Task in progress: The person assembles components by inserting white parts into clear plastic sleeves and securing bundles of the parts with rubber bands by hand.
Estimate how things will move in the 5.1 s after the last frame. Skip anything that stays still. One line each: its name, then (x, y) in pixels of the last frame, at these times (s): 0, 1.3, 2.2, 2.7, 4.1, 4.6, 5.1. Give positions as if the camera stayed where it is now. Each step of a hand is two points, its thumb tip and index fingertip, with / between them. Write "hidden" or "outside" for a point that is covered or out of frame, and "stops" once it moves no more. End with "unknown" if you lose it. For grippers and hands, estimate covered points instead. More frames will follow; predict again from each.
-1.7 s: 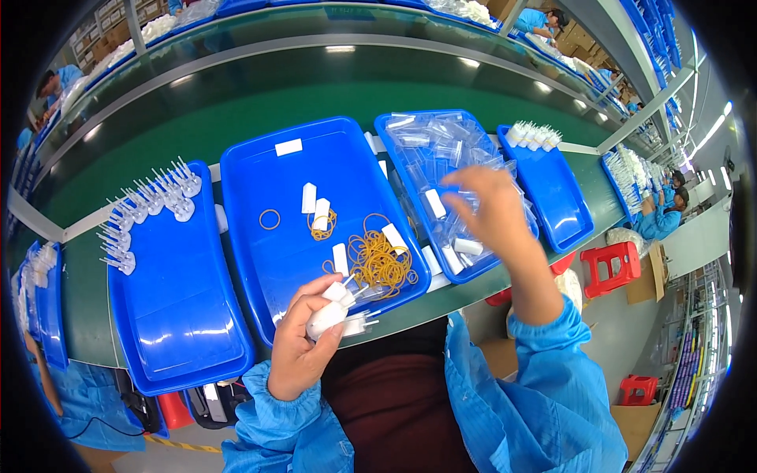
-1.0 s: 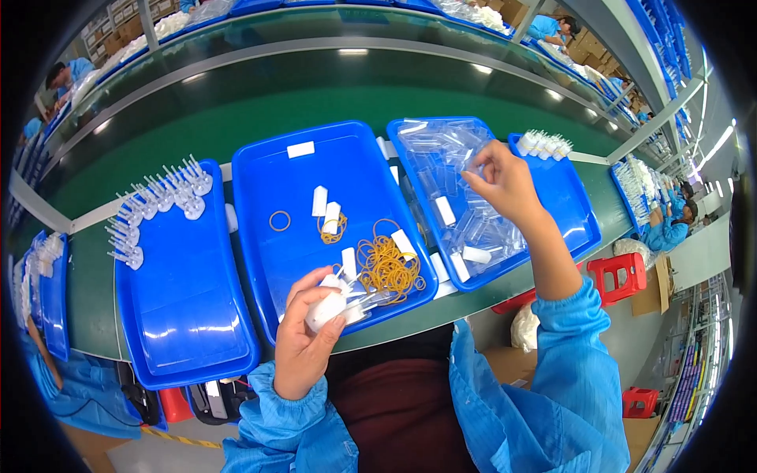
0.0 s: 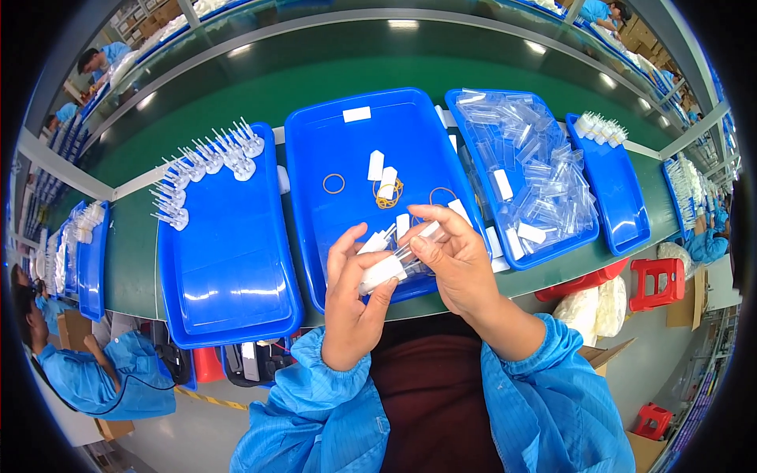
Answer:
clear plastic sleeve: (416, 242) (409, 251) (406, 260) (397, 282) hidden hidden hidden
clear plastic sleeve: hidden hidden hidden hidden (523, 140) (523, 150) (440, 239)
left hand: (394, 279)/(388, 258) (388, 267)/(383, 264) (388, 276)/(381, 266) (384, 301)/(363, 241) (392, 292)/(387, 278) (382, 280)/(377, 266) (395, 284)/(388, 263)
right hand: (416, 243)/(412, 204) (418, 253)/(413, 231) (416, 253)/(412, 237) (400, 283)/(399, 264) (529, 151)/(522, 150) (512, 162)/(518, 127) (435, 236)/(441, 206)

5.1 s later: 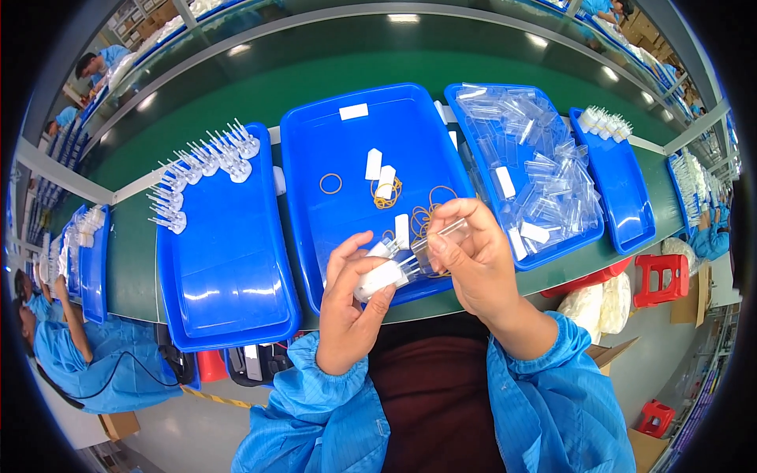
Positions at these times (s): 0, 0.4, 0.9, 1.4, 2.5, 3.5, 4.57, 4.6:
clear plastic sleeve: (439, 241) (428, 247) (417, 256) (413, 255) (409, 257) (403, 266) (395, 290) (395, 290)
left hand: (393, 287)/(386, 266) (396, 287)/(390, 265) (396, 284)/(386, 265) (390, 280)/(383, 269) (390, 278)/(383, 268) (401, 292)/(388, 251) (389, 317)/(370, 269) (389, 317)/(370, 268)
right hand: (434, 239)/(439, 207) (433, 243)/(427, 203) (423, 252)/(414, 223) (421, 255)/(420, 234) (419, 259)/(414, 236) (420, 259)/(423, 238) (403, 294)/(414, 275) (401, 296)/(412, 277)

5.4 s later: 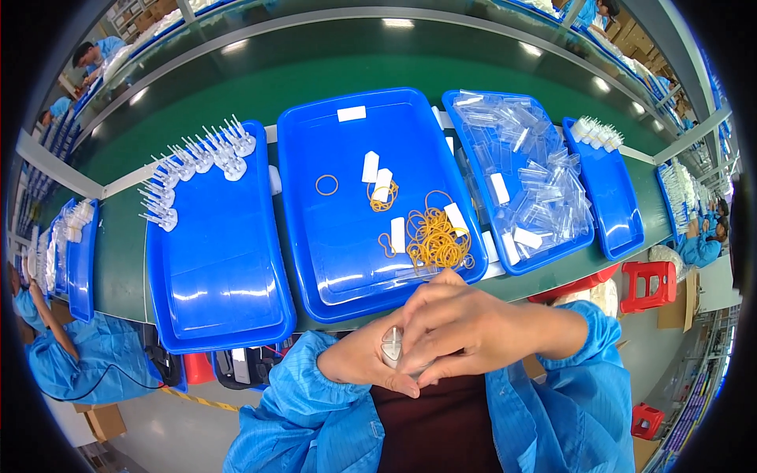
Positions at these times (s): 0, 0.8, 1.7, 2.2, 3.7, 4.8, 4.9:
round bundle of white parts: (394, 346) (361, 284) (396, 284) (407, 293) (425, 297) (457, 272) (458, 272)
yellow rubber band: hidden (408, 196) (379, 330) (410, 269) (414, 309) (464, 271) (468, 271)
left hand: (424, 389)/(442, 300) (403, 298)/(390, 282) (412, 298)/(344, 211) (425, 299)/(351, 221) (425, 315)/(407, 220) (464, 300)/(455, 243) (469, 299)/(460, 239)
right hand: (428, 387)/(412, 366) (423, 194)/(424, 186) (408, 402)/(369, 371) (442, 293)/(417, 224) (445, 299)/(432, 275) (483, 277)/(478, 247) (486, 280)/(484, 245)

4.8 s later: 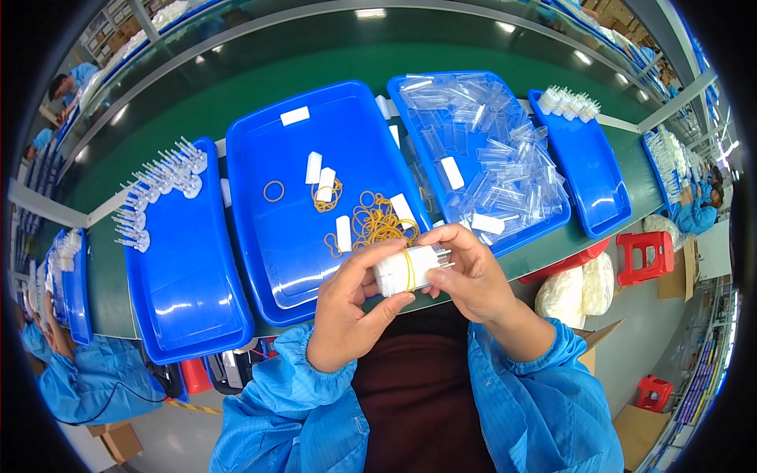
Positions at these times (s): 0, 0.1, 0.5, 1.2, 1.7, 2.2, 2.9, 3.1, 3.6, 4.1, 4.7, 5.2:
round bundle of white parts: (408, 270) (411, 269) (432, 292) (612, 136) (556, 96) (549, 109) stops
yellow rubber band: (409, 270) (413, 270) (470, 293) (582, 131) hidden hidden hidden hidden hidden hidden hidden hidden
white round base with prongs: (180, 175) (180, 175) (180, 175) (180, 175) (180, 175) (180, 175) (172, 258) (191, 290) (305, 298) (321, 296) (323, 290) (324, 289)
white wedge block: (313, 168) (313, 168) (313, 168) (313, 168) (313, 168) (313, 168) (317, 177) (321, 159) (368, 199) (376, 216) (376, 239) (378, 257)
left hand: (413, 301)/(396, 241) (417, 299)/(399, 237) (464, 326)/(463, 270) (459, 256)/(412, 188) (246, 306)/(196, 267) (194, 233)/(193, 220) (181, 262)/(176, 251) (211, 309)/(199, 291) (316, 318)/(308, 293) (326, 316)/(323, 291) (322, 310)/(325, 282) (322, 307)/(324, 281)
right hand: (431, 275)/(425, 243) (434, 278)/(431, 240) (484, 306)/(483, 268) (576, 132)/(597, 113) (536, 114)/(560, 79) (572, 99)/(589, 72) (330, 169)/(316, 171) (331, 164)/(305, 159) (369, 194)/(352, 169) (385, 201)/(356, 188) (390, 231)/(394, 220) (387, 242)/(396, 229)

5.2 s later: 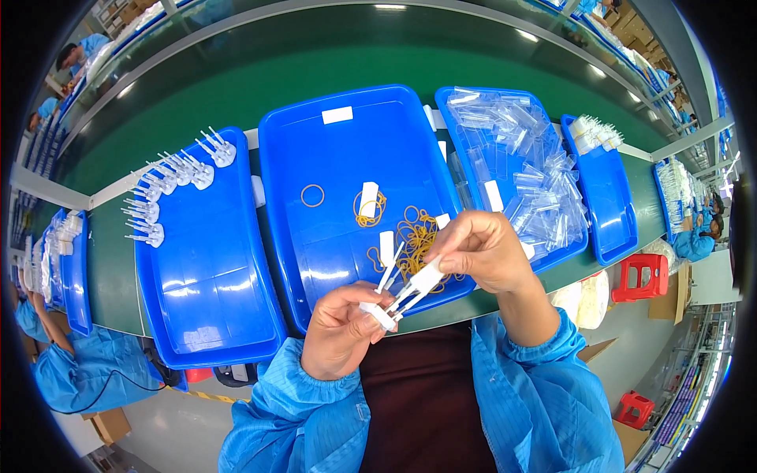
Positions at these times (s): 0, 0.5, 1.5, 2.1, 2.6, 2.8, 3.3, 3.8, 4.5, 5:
white round base with prongs: (382, 310) (379, 308) (340, 317) (370, 343) (380, 344) (383, 343) (393, 343) (383, 334) (364, 332) (357, 329)
white wedge block: (428, 276) (398, 299) (355, 291) (401, 321) (411, 323) (413, 323) (421, 324) (417, 316) (394, 316) (387, 314)
white wedge block: (387, 248) (387, 248) (382, 237) (414, 243) (418, 248) (412, 261) (423, 280) (407, 308) (381, 301) (373, 300)
left hand: (370, 322)/(374, 296) (375, 318)/(375, 290) (346, 324)/(330, 306) (381, 353)/(377, 341) (388, 352)/(386, 338) (391, 350)/(391, 334) (397, 350)/(404, 340) (394, 337)/(390, 318) (369, 337)/(357, 315) (365, 334)/(345, 308)
right hand: (438, 262)/(447, 250) (412, 286)/(421, 278) (400, 238)/(385, 229) (419, 216)/(414, 213) (423, 224)/(403, 216) (421, 241)/(400, 233) (429, 263)/(420, 253) (419, 296)/(417, 286) (383, 185)/(374, 178) (379, 209)/(365, 203)

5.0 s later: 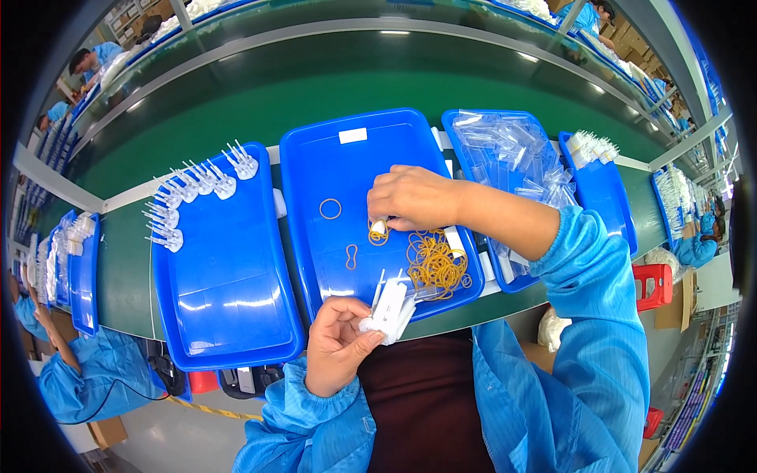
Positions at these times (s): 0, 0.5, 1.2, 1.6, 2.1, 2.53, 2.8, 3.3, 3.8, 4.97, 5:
white round base with prongs: (376, 326) (373, 324) (398, 327) (403, 327) (406, 333) (404, 338) (407, 335) (392, 322) (373, 318) (404, 329) (404, 329)
white wedge block: (402, 317) (390, 307) (418, 308) (420, 308) (425, 315) (426, 322) (429, 318) (414, 305) (399, 301) (423, 311) (423, 312)
white wedge block: (389, 304) (384, 303) (404, 302) (408, 300) hidden hidden hidden hidden hidden hidden hidden
white wedge block: (378, 225) (391, 232) (417, 245) (422, 253) (425, 277) (432, 284) (423, 304) (402, 299) (386, 293) hidden hidden
white wedge block: (352, 135) (352, 135) (352, 135) (352, 135) (352, 135) (352, 135) (352, 135) (352, 135) (349, 137) (415, 270) (415, 271)
left hand: (381, 336)/(363, 311) (380, 337)/(368, 317) (401, 338)/(406, 326) (403, 337)/(408, 325) (407, 344)/(414, 332) (408, 347)/(414, 336) (413, 347)/(417, 334) (395, 332)/(385, 312) (381, 328)/(367, 307) (410, 338)/(412, 328) (411, 339)/(413, 329)
right hand: (392, 224)/(379, 218) (406, 220)/(401, 213) (406, 220)/(389, 219) (414, 226)/(391, 227) (424, 261)/(422, 252) (432, 268)/(431, 261) (429, 291)/(426, 283) (402, 268)/(399, 267) (356, 136)/(342, 131) (410, 250)/(387, 232) (412, 253)/(390, 233)

